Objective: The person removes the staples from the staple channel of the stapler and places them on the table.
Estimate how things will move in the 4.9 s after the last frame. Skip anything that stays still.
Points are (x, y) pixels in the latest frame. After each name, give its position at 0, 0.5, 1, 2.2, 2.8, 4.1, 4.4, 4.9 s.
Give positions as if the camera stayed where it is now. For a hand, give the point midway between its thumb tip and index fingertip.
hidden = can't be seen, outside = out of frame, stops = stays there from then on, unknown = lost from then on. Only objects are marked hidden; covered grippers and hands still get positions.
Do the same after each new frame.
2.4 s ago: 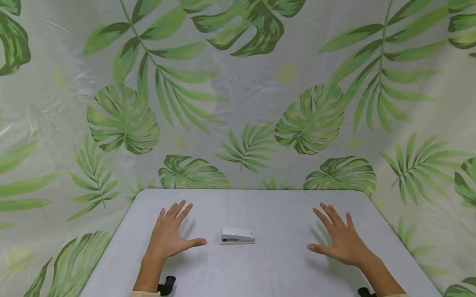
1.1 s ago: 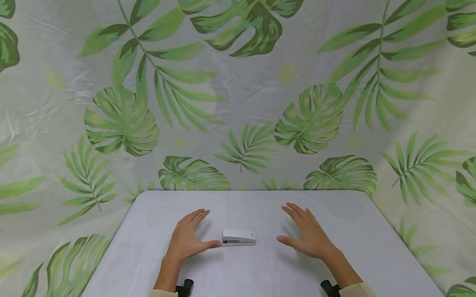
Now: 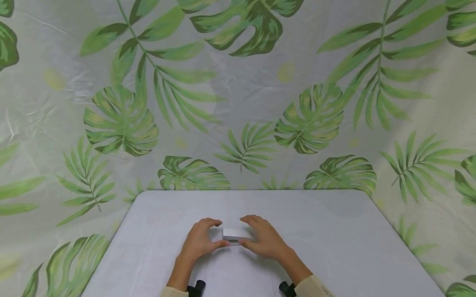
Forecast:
white stapler: (238, 237) (238, 237) (233, 236) (238, 236) (244, 238) (250, 239) stops
right hand: (243, 228) (236, 232) (233, 232) (239, 226) (252, 222) (276, 226) stops

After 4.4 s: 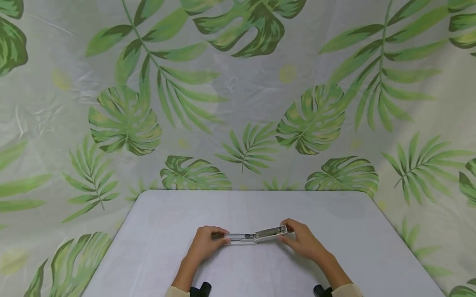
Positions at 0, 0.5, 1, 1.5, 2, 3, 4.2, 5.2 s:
white stapler: (252, 238) (252, 238) (251, 238) (244, 239) (243, 239) (242, 239) (246, 238) (252, 238)
silver strip of staples: (239, 235) (239, 235) (239, 235) (239, 235) (239, 235) (240, 234) (247, 232) (269, 227)
right hand: (281, 231) (280, 228) (264, 223) (249, 232) (249, 237) (245, 233) (252, 230) (273, 226)

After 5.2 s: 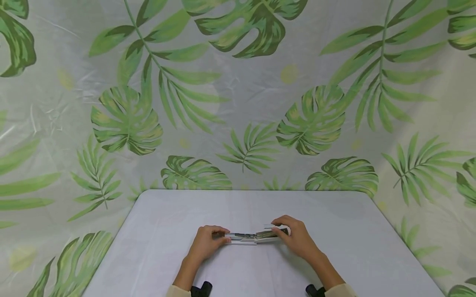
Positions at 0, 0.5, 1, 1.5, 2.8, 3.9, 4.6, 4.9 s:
silver strip of staples: (269, 226) (282, 224) (294, 227) (297, 232) (299, 238) stops
right hand: (274, 225) (287, 224) (299, 224) (301, 230) (303, 237) (298, 226) (254, 222) (244, 227)

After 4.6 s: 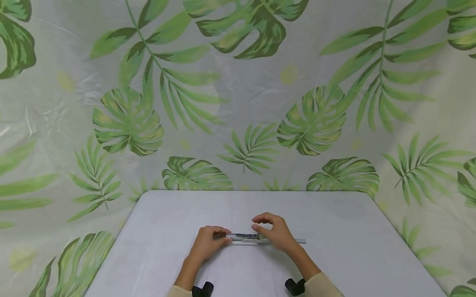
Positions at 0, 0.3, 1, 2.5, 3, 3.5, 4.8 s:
silver strip of staples: (232, 235) (232, 235) (232, 235) (232, 235) (232, 234) (232, 235) (264, 220)
right hand: (255, 222) (245, 227) (237, 236) (238, 237) (237, 234) (236, 234) (270, 219)

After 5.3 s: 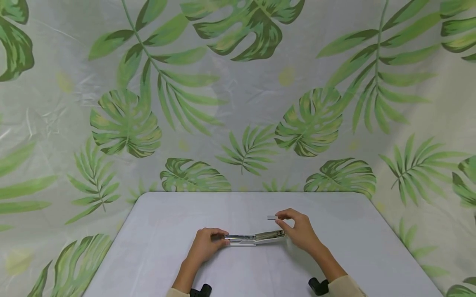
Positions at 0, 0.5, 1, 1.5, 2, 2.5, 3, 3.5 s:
silver strip of staples: (272, 218) (284, 216) (300, 217) (313, 222) (323, 227) (324, 232) (314, 239) (313, 241)
right hand: (278, 217) (291, 216) (305, 216) (318, 221) (328, 226) (329, 230) (319, 236) (318, 239)

